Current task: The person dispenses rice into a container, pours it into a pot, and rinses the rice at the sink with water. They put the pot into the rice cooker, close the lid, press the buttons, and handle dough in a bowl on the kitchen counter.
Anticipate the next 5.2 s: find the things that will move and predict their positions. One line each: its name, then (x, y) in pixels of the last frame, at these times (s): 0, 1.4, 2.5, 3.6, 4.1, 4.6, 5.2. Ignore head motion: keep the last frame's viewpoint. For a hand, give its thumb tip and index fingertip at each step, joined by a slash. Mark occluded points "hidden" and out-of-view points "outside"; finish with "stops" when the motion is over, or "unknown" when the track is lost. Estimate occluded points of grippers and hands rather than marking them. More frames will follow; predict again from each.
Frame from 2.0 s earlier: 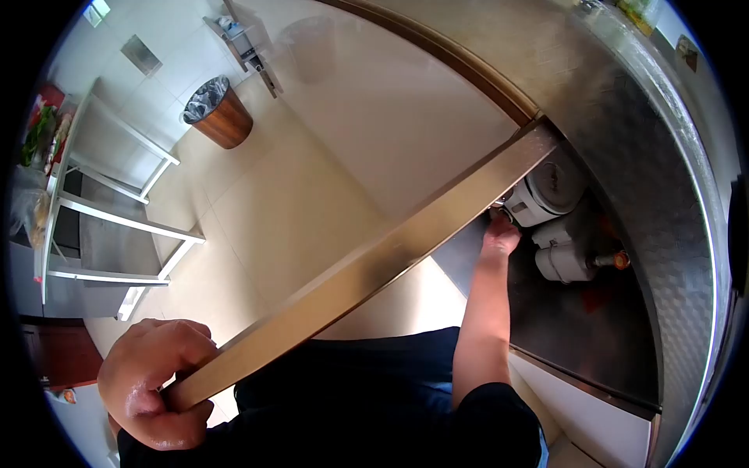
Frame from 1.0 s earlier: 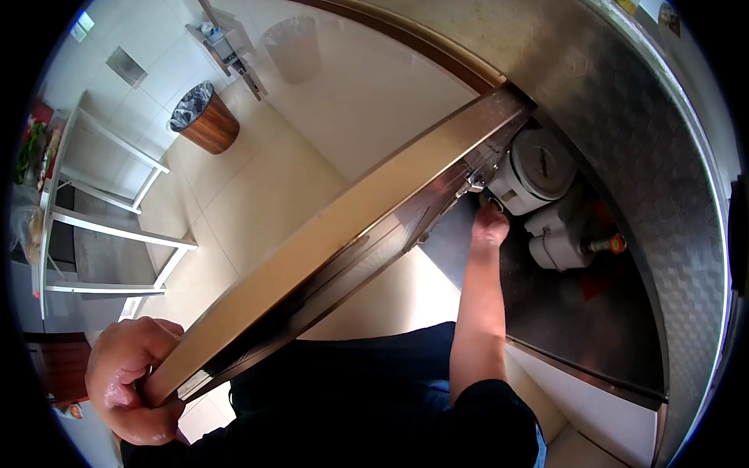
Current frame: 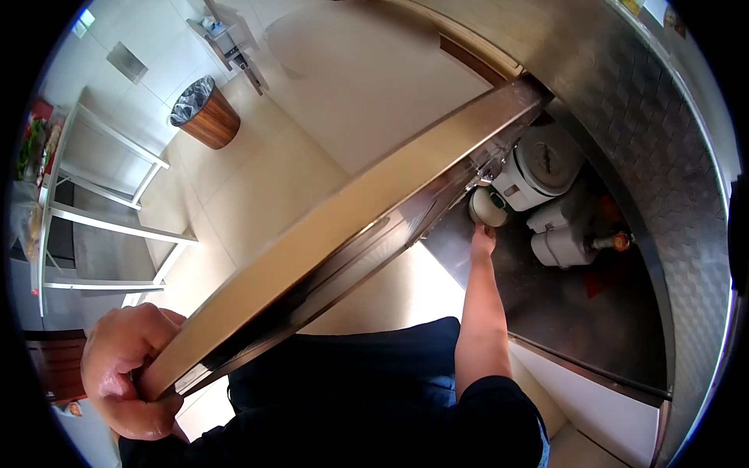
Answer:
left hand: (178, 407)/(168, 356) outside/(509, 465) (37, 190)/(49, 181) (123, 35)/(130, 35) (126, 34)/(132, 35) (130, 29)/(136, 30) (132, 27)/(138, 28)

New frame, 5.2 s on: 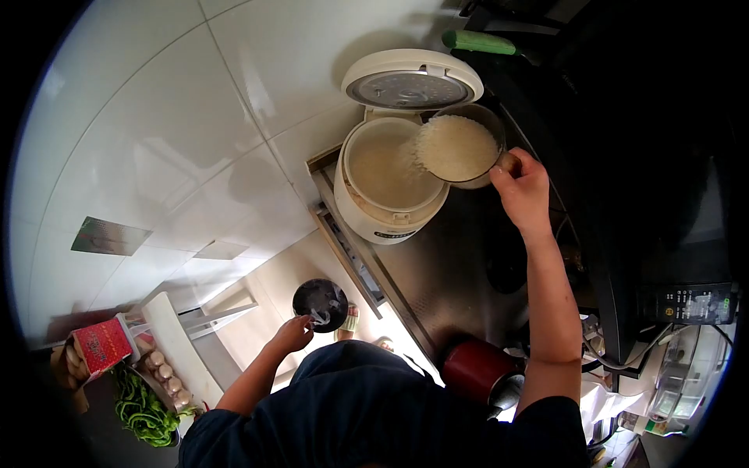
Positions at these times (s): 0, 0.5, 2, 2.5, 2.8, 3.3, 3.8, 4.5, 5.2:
clear rice cup with handle: (462, 146) (467, 150) (474, 217) (461, 171) (468, 175) (458, 258) (452, 269) stops
rice cooker inner pot: (392, 164) (392, 164) (392, 164) (392, 164) (392, 164) (392, 164) (392, 164) (398, 160) (429, 195)
left hand: (310, 332)/(312, 322) (311, 332)/(314, 322) (312, 324)/(314, 312) (310, 322)/(313, 312) (311, 320)/(314, 310) (305, 247)/(306, 238) (344, 169)/(339, 163) (359, 155)/(347, 147) (361, 167)/(359, 155)
right hand: (492, 170)/(501, 172) (497, 176)/(507, 183) (513, 245)/(519, 249) (501, 193)/(509, 201) (505, 197)/(514, 206) (481, 285)/(478, 272) (476, 265)/(478, 249) (437, 174)/(449, 168) (490, 210)/(492, 215)

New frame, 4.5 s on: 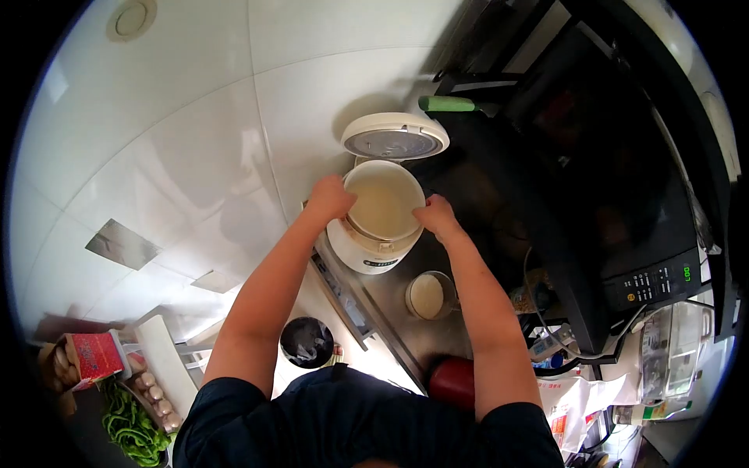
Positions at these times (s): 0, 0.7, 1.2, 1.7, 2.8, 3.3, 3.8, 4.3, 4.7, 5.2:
rice cooker inner pot: (383, 200) (410, 221) outside outside outside hidden hidden outside hidden outside
left hand: (352, 196)/(341, 189) (361, 199)/(357, 192) outside/(502, 406) outside outside outside outside outside outside outside
right hand: (415, 211)/(424, 207) (455, 231)/(457, 235) (565, 456)/(567, 457) outside unknown

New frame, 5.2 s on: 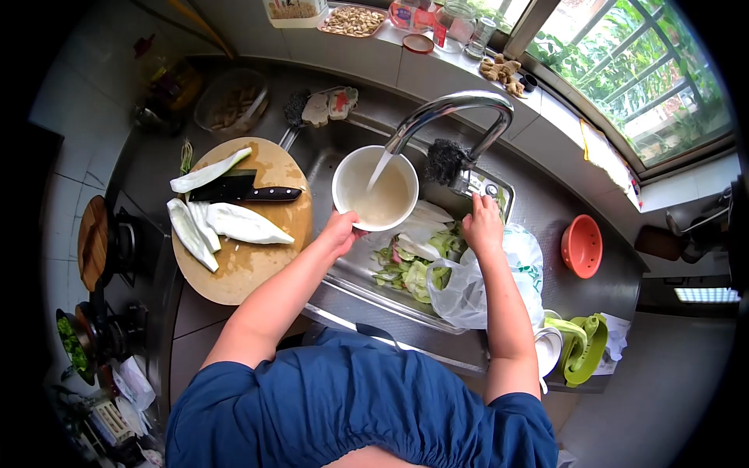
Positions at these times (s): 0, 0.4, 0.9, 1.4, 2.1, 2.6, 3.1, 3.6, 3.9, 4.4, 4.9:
rice cooker inner pot: (374, 188) (362, 187) (360, 191) (359, 205) (350, 205) (342, 198) (341, 197) (340, 195) (363, 200) (363, 187) (353, 171)
left hand: (358, 217)/(358, 203) (345, 213)/(349, 207) (344, 220)/(339, 200) (329, 230)/(312, 194) (316, 237)/(298, 198) (311, 232)/(290, 197) unknown
right hand: (471, 216)/(477, 194) (471, 214)/(476, 194) (487, 196)/(485, 192) (489, 192)/(486, 187) (489, 191)/(487, 187) (489, 191)/(487, 188) (489, 191)/(487, 188) (488, 191)/(486, 188) (486, 193)/(485, 190) (480, 202)/(479, 199) (479, 202)/(479, 199)

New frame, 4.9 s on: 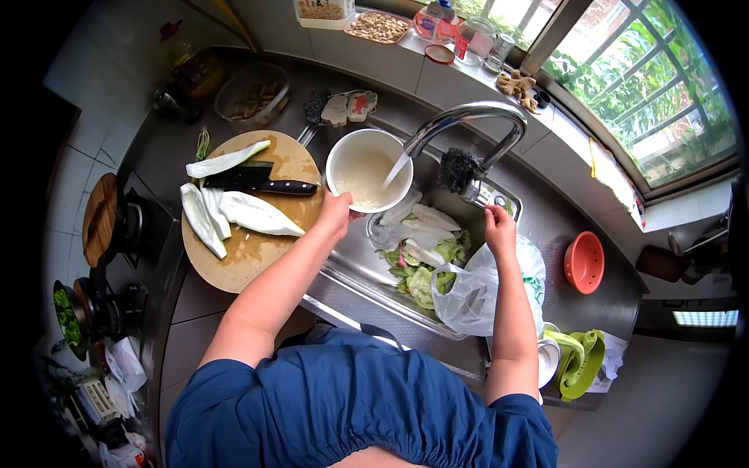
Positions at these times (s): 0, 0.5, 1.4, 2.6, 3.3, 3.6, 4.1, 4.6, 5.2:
rice cooker inner pot: (369, 171) (374, 181) (363, 172) (351, 147) (351, 137) (351, 136) (374, 175) (366, 170) (372, 179)
left hand: (353, 198)/(349, 181) (357, 207)/(358, 194) (330, 200)/(314, 163) (319, 179)/(300, 146) (319, 167)/(301, 137) (319, 166)/(302, 134) (354, 202)/(350, 182) (350, 197)/(344, 178) (353, 203)/(353, 194)

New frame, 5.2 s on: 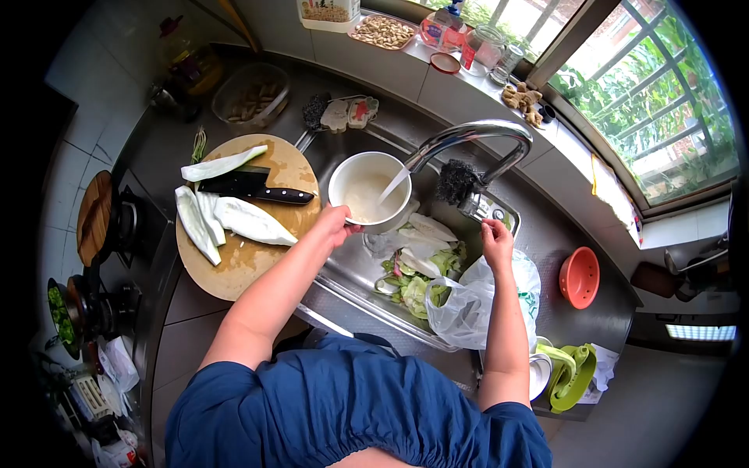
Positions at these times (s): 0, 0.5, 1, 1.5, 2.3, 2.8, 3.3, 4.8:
rice cooker inner pot: (370, 190) (370, 200) (382, 214) (374, 202) (361, 160) (353, 152) (352, 139) (361, 202)
left hand: (350, 213)/(350, 203) (345, 222)/(342, 195) (348, 223)/(349, 190) (343, 218)/(339, 183) (322, 191)/(312, 150) (316, 184)/(306, 146) (317, 171)/(306, 136) (348, 227)/(339, 207)

